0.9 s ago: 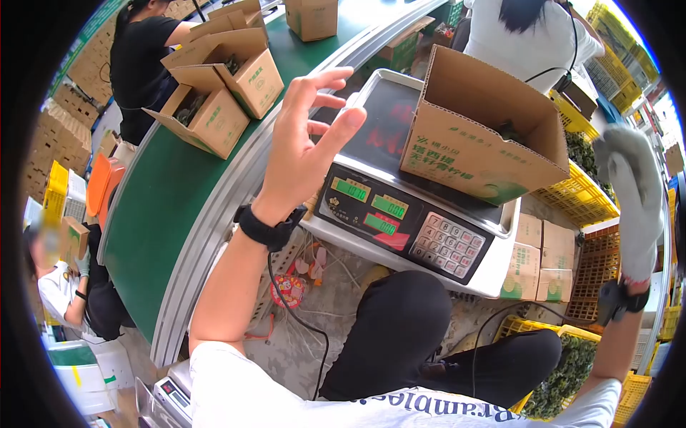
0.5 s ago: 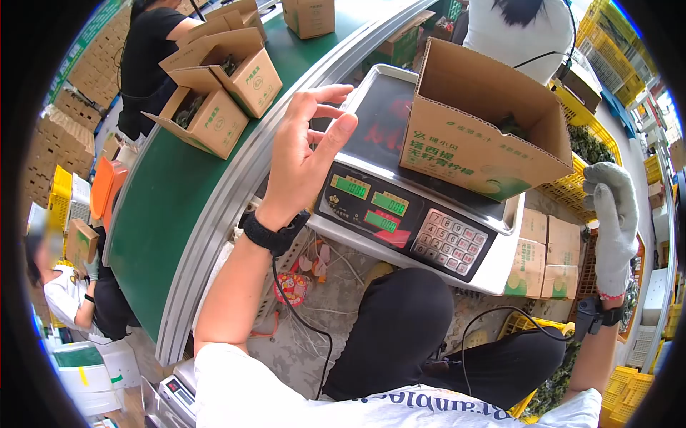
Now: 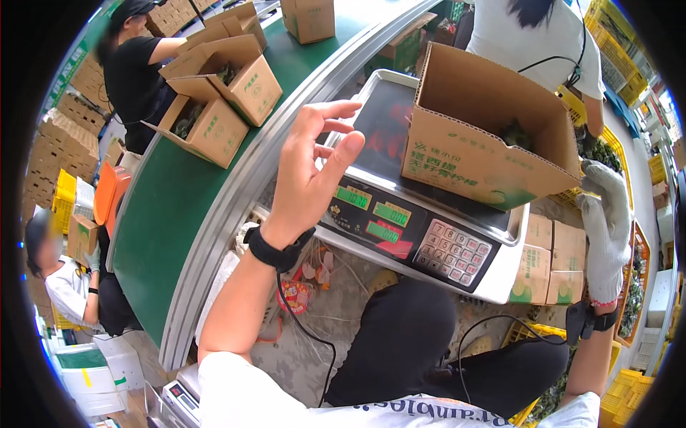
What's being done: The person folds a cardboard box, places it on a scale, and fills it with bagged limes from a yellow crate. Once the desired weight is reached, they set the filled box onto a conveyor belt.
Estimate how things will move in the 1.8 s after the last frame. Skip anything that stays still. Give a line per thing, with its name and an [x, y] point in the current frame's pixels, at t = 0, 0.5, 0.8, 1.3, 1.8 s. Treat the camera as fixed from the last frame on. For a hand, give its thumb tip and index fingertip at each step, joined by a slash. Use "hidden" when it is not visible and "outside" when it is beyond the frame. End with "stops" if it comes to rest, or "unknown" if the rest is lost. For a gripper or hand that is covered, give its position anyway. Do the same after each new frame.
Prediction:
left hand: [361, 136]/[354, 110] [375, 202]/[371, 158] [481, 335]/[464, 321] [449, 323]/[444, 315] [446, 315]/[434, 309]
right hand: [590, 201]/[592, 167] [596, 215]/[605, 183] [620, 184]/[608, 157] [639, 153]/[615, 140] [639, 135]/[605, 115]

